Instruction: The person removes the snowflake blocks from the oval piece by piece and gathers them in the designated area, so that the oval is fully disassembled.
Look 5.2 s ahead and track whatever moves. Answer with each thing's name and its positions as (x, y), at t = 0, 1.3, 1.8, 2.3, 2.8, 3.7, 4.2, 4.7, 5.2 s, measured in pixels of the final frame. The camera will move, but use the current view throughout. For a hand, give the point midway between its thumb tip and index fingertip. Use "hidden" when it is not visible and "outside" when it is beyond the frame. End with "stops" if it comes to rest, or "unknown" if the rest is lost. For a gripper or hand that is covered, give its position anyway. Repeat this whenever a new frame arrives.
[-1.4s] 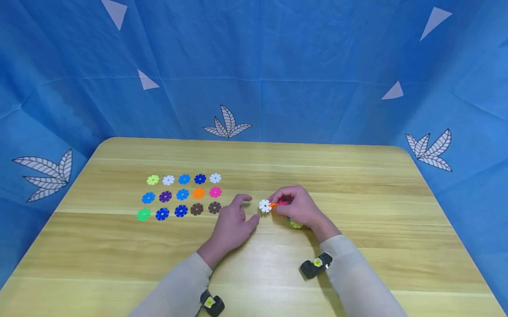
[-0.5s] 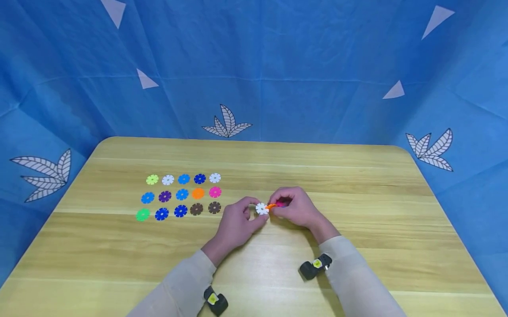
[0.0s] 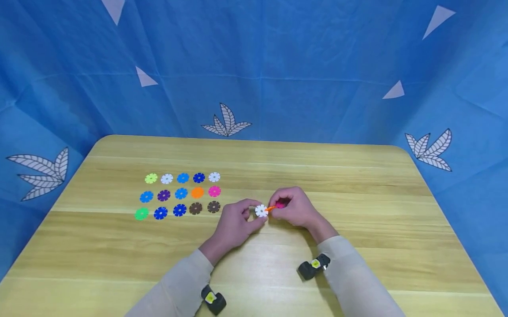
white snowflake block: (261, 211) (260, 214) (254, 215) (238, 217) (208, 222) (146, 227) (135, 230) (140, 230) (139, 230)
blue snowflake block: hidden hidden (288, 219) (287, 219) (287, 219) (287, 218) (287, 218) (285, 218) (280, 206)
left hand: (267, 213) (267, 216) (261, 215) (246, 218) (217, 222) (157, 225) (145, 228) (145, 228) (144, 224)

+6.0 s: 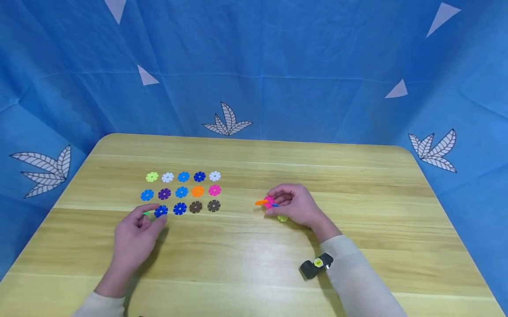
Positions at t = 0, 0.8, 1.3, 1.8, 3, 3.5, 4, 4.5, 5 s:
orange snowflake block: (261, 203) (260, 207) (260, 208) (259, 207) (245, 213) (225, 216) (206, 218) (185, 223) (170, 226)
yellow-green snowflake block: (283, 218) (284, 207) (284, 208) hidden (286, 205) stops
left hand: (168, 210) (229, 205) (260, 210) (262, 210) (250, 215) (232, 218) (212, 220) (191, 224) (175, 227)

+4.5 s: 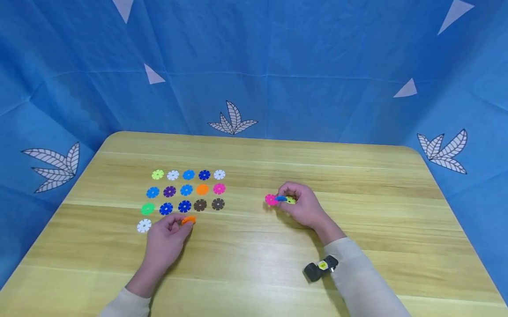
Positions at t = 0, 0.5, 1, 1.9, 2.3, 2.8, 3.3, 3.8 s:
orange snowflake block: (189, 220) (174, 223) (165, 227) stops
pink snowflake block: (271, 200) (270, 200) (270, 200) (269, 202) (269, 203) (267, 206) (267, 209) (267, 211)
left hand: (195, 222) (180, 224) (167, 225) (205, 223) (235, 221) (266, 208) (273, 209) (273, 213)

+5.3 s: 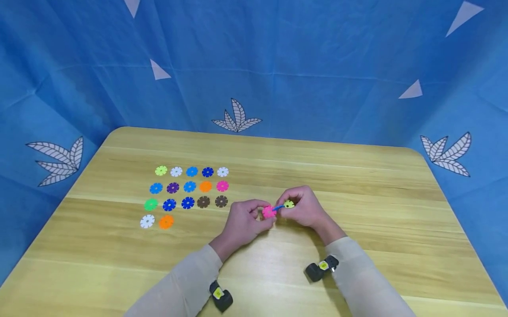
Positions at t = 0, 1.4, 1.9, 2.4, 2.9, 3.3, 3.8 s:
pink snowflake block: (268, 212) (203, 221) (187, 220) (183, 220) (186, 219) stops
blue snowflake block: (279, 208) (281, 199) (280, 200) (278, 198) (277, 199) stops
left hand: (274, 213) (212, 220) (195, 220) (191, 218) (192, 218) (206, 211) (244, 207)

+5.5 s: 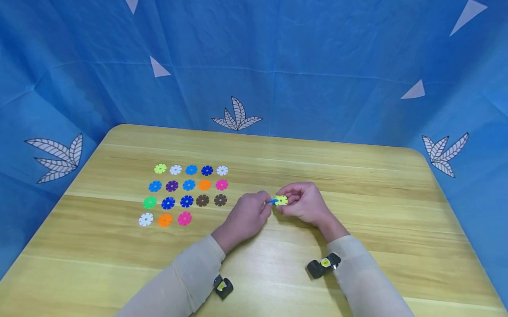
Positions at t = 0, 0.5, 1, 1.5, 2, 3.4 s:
blue snowflake block: (272, 202) (221, 201) (202, 216) (200, 217) stops
yellow-green snowflake block: (281, 201) (281, 197) (280, 197) (279, 198) (276, 200) (220, 217)
left hand: (272, 204) (223, 203) (206, 219) (202, 219) (202, 216) (196, 208)
right hand: (281, 202) (280, 199) (278, 199) (277, 200) (274, 201) (217, 220)

